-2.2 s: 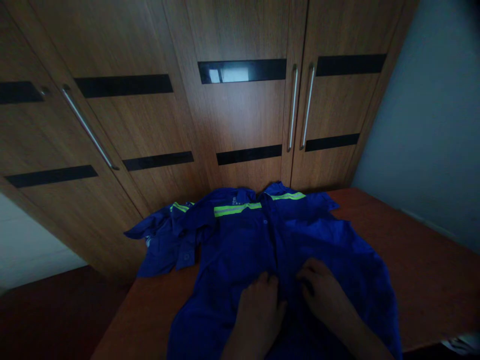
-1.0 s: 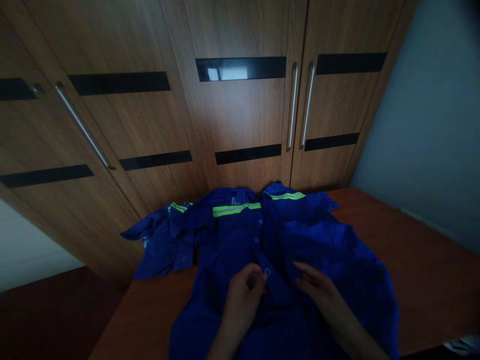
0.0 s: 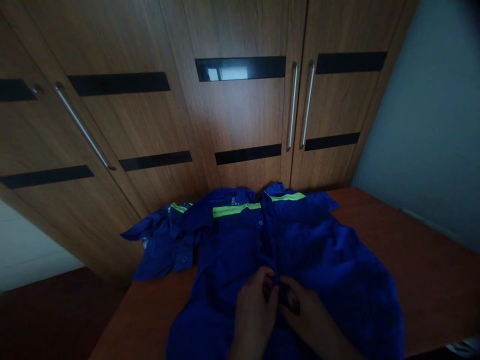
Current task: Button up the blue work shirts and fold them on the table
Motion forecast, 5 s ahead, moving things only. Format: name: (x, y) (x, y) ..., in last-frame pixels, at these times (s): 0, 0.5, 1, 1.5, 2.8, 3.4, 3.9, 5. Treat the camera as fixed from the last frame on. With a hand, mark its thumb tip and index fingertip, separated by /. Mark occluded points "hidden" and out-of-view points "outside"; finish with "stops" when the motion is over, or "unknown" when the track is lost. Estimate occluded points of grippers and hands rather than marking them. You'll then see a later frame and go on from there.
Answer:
blue work shirt with reflective stripes: (283, 262) (284, 261) (284, 262) (284, 262) (283, 258) (279, 254) (280, 255) (275, 270)
left hand: (272, 289)/(277, 276) (266, 287)/(272, 274) (275, 296)/(283, 284) (270, 284)/(277, 278) (268, 284)/(279, 269) (272, 276)/(278, 271) (271, 281)/(280, 271) (256, 250)/(258, 247)
right hand: (284, 306)/(274, 282) (284, 303)/(276, 282) (284, 303)/(276, 283) (287, 299)/(280, 279) (280, 306)/(270, 277) (281, 272)/(280, 278) (279, 271)/(283, 280) (276, 246)/(273, 244)

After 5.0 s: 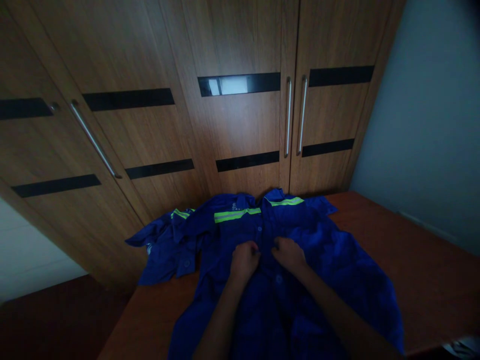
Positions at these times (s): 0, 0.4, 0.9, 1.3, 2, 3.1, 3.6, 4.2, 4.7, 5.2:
blue work shirt with reflective stripes: (276, 274) (273, 257) (277, 259) (278, 262) (277, 262) (275, 264) (273, 265) (275, 265) (275, 267) (285, 272)
left hand: (256, 254)/(259, 251) (257, 229)/(257, 230) (263, 234)/(261, 235) (263, 234)/(261, 233) (261, 234)/(261, 231) (263, 239)/(264, 235) (262, 240)/(260, 238) (266, 242)/(265, 240) (270, 250)/(271, 252) (278, 257)/(277, 257)
right hand: (276, 250)/(273, 248) (271, 228)/(271, 230) (272, 230)/(271, 227) (271, 233)/(268, 230) (266, 241)/(264, 238) (264, 245)/(264, 233) (264, 247)/(260, 238) (269, 235)/(271, 241) (275, 247)/(279, 253) (272, 230)/(272, 228)

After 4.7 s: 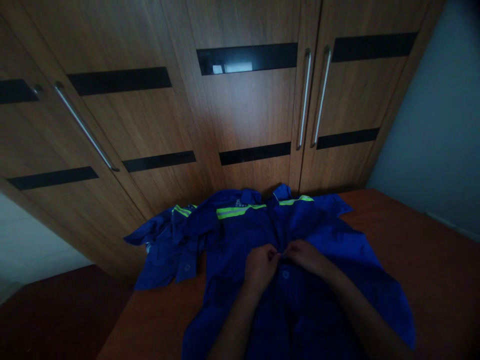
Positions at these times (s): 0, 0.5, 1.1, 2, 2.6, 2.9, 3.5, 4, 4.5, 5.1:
blue work shirt with reflective stripes: (286, 274) (297, 280) (294, 280) stops
left hand: (279, 255)/(280, 257) (289, 263)/(287, 262) (276, 231)/(277, 231) (267, 234)/(264, 237) (270, 228)/(266, 227) (274, 229)/(272, 228) (273, 230)/(269, 230) (273, 234)/(275, 231) (272, 233)/(273, 230) (271, 234)/(268, 232)
right hand: (284, 251)/(289, 258) (281, 231)/(281, 228) (285, 231)/(283, 230) (282, 225)/(284, 226) (285, 227)/(286, 226) (279, 233)/(278, 232) (277, 235)/(277, 230) (276, 236)/(276, 229) (273, 241)/(271, 230) (276, 237)/(275, 239)

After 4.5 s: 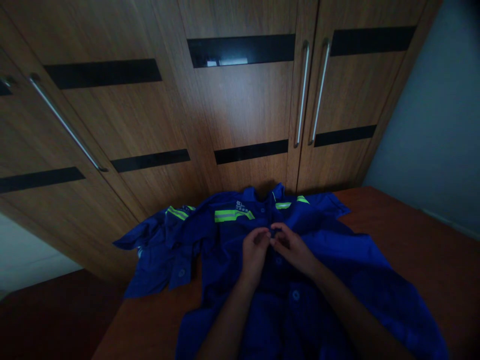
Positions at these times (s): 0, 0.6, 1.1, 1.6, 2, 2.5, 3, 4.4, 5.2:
left hand: (270, 235)/(271, 231) (269, 236)/(265, 233) (272, 237)/(270, 235) (276, 250)/(281, 249) (276, 235)/(279, 237) (264, 232)/(268, 234) unknown
right hand: (271, 242)/(269, 231) (274, 238)/(273, 240) (275, 233)/(277, 239) (276, 227)/(275, 225) (275, 224)/(272, 226) (283, 221)/(277, 220) (284, 219)/(280, 215) (286, 215)/(284, 206) (276, 223)/(275, 213)

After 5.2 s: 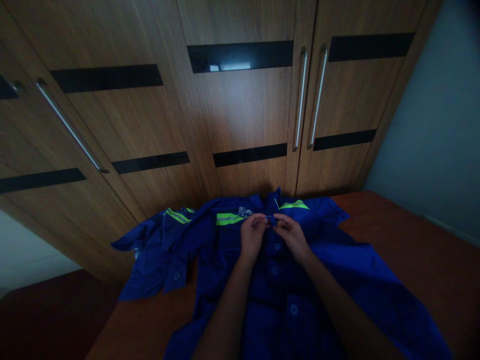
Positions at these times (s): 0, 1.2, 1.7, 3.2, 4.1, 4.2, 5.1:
left hand: (268, 220)/(267, 218) (266, 219)/(264, 220) (268, 220)/(267, 219) (270, 224)/(266, 222) (271, 224)/(268, 221) (272, 224)/(268, 222) (268, 227)/(275, 225)
right hand: (273, 227)/(272, 217) (269, 239)/(263, 216) (271, 226)/(267, 218) (275, 221)/(273, 218) (275, 221)/(272, 222) stops

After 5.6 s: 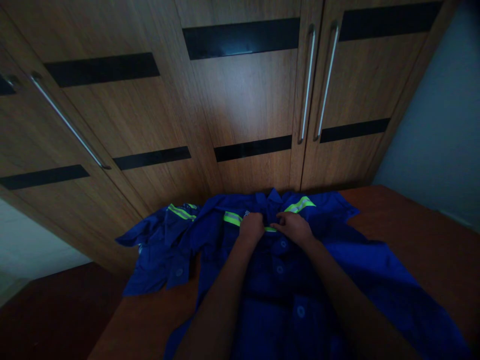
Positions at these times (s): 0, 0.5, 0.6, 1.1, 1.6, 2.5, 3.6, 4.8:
left hand: (263, 226)/(266, 226) (266, 224)/(272, 218) (268, 223)/(273, 217) (279, 217)/(278, 214) (272, 208)/(273, 207) (274, 203)/(274, 201) (271, 208)/(276, 208) (273, 210)/(275, 211)
right hand: (273, 225)/(275, 219) (289, 215)/(284, 211) (290, 216)/(285, 210) (292, 207)/(291, 209) (290, 205)/(290, 198) (282, 206)/(281, 200) (275, 214)/(277, 206) (273, 222)/(269, 203)

